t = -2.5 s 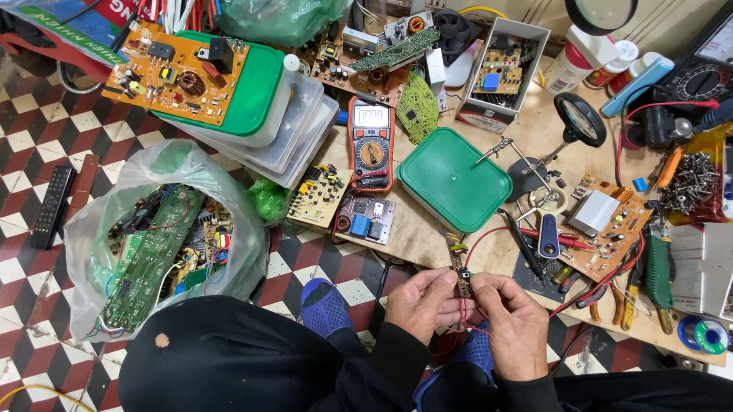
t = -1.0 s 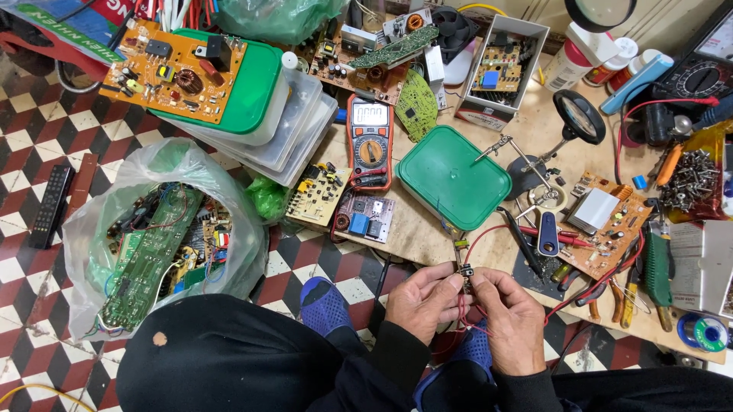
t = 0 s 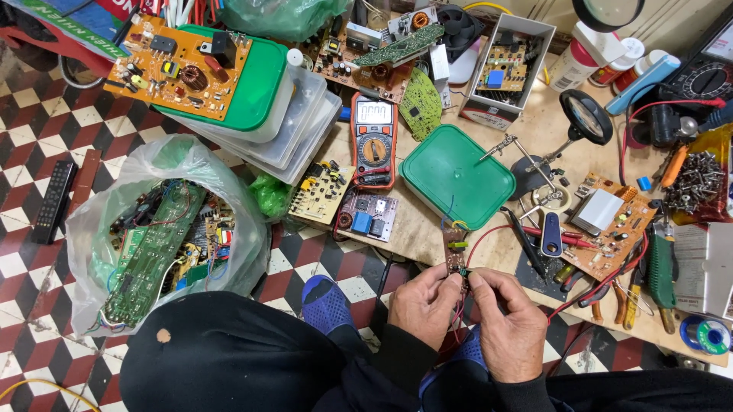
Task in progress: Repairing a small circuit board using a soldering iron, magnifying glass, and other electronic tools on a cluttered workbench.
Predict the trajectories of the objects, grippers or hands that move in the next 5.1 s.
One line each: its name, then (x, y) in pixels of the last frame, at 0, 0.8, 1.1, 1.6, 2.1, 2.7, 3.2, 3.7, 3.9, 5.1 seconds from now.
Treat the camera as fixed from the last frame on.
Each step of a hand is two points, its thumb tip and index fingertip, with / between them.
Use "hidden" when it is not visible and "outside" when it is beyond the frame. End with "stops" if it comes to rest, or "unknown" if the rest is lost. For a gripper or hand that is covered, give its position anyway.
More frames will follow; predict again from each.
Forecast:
small narrow green circuit board with wires: (456, 255) (454, 256) (452, 253) (451, 255) (452, 257) (458, 257) (468, 254) (474, 255) (482, 251) (493, 251)
left hand: (456, 279)/(463, 268) (450, 273)/(451, 263) (450, 273)/(449, 261) (449, 273)/(447, 259) (442, 272)/(445, 255) (448, 271)/(449, 252) (465, 285)/(466, 277) (465, 281)/(465, 272) (464, 281)/(466, 271) (459, 279)/(465, 268)
right hand: (476, 280)/(470, 278) (488, 278)/(478, 272) (479, 280)/(474, 275) (483, 281)/(477, 273) (474, 283)/(473, 276) (474, 284)/(474, 281) (481, 284)/(483, 275) (478, 289)/(479, 278) (481, 291)/(482, 279) (473, 297)/(476, 288)

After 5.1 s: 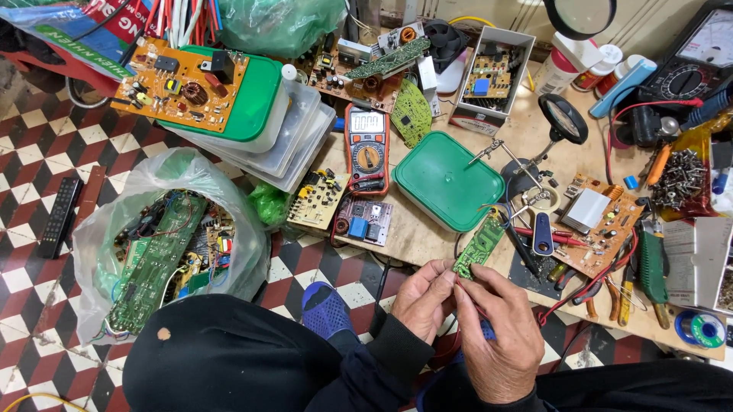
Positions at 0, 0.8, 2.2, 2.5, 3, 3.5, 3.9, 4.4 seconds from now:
small narrow green circuit board with wires: (480, 245) (479, 246) (505, 246) (510, 253) (483, 244) (498, 236) stops
left hand: (450, 274)/(457, 265) (450, 274)/(457, 264) (479, 269)/(486, 258) (485, 269)/(492, 266) (461, 258)/(469, 256) (478, 252)/(486, 248) (485, 251)/(492, 246) (485, 254)/(490, 249)

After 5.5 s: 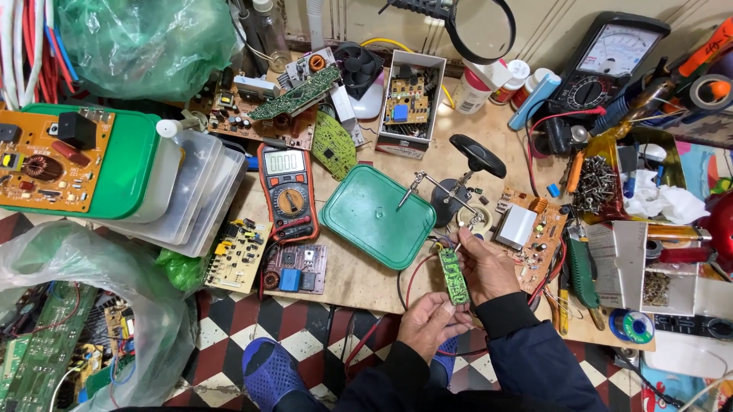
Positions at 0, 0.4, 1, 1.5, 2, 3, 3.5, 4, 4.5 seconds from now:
small narrow green circuit board with wires: (454, 276) (451, 276) (453, 274) (452, 271) (448, 266) (447, 267) (435, 265) (431, 257) (432, 268)
left hand: (451, 303)/(455, 300) (446, 305)/(451, 301) (452, 303)/(457, 300) (445, 297)/(449, 293) (442, 288)/(446, 285) (440, 299)/(446, 286) (428, 296)/(431, 288) (420, 285)/(422, 280) (420, 296)/(423, 290)

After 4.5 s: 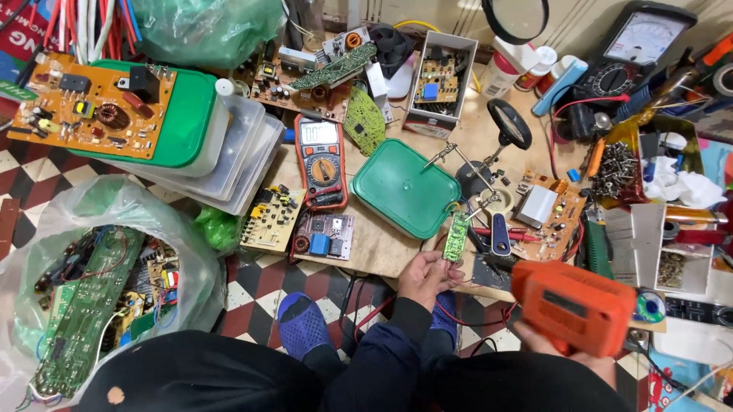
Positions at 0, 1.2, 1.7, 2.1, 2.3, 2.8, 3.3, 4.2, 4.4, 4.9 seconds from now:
orange soldering gun: (569, 307) (539, 295) (536, 291) (532, 287) (531, 284) (523, 279) stops
left hand: (444, 262)/(445, 257) (441, 259)/(442, 254) (440, 257)/(442, 252) (435, 252)/(436, 250) stops
right hand: (521, 323)/(562, 270) (511, 326)/(541, 278) (500, 313)/(524, 274) (495, 311)/(523, 269) (491, 307)/(518, 270) (489, 303)/(512, 258) stops

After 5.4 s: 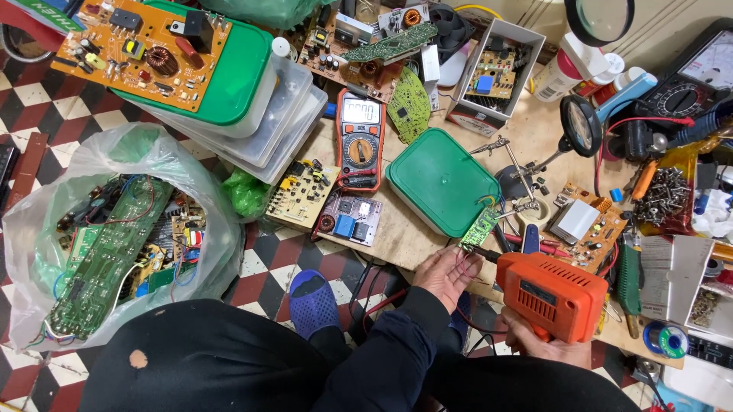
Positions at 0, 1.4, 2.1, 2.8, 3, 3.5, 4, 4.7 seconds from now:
right hand: (506, 314)/(539, 278) (509, 315)/(537, 274) (507, 313)/(536, 271) (507, 315)/(535, 271) (512, 312)/(554, 274) (511, 316)/(545, 277) (509, 315)/(543, 277) (508, 311)/(524, 294)

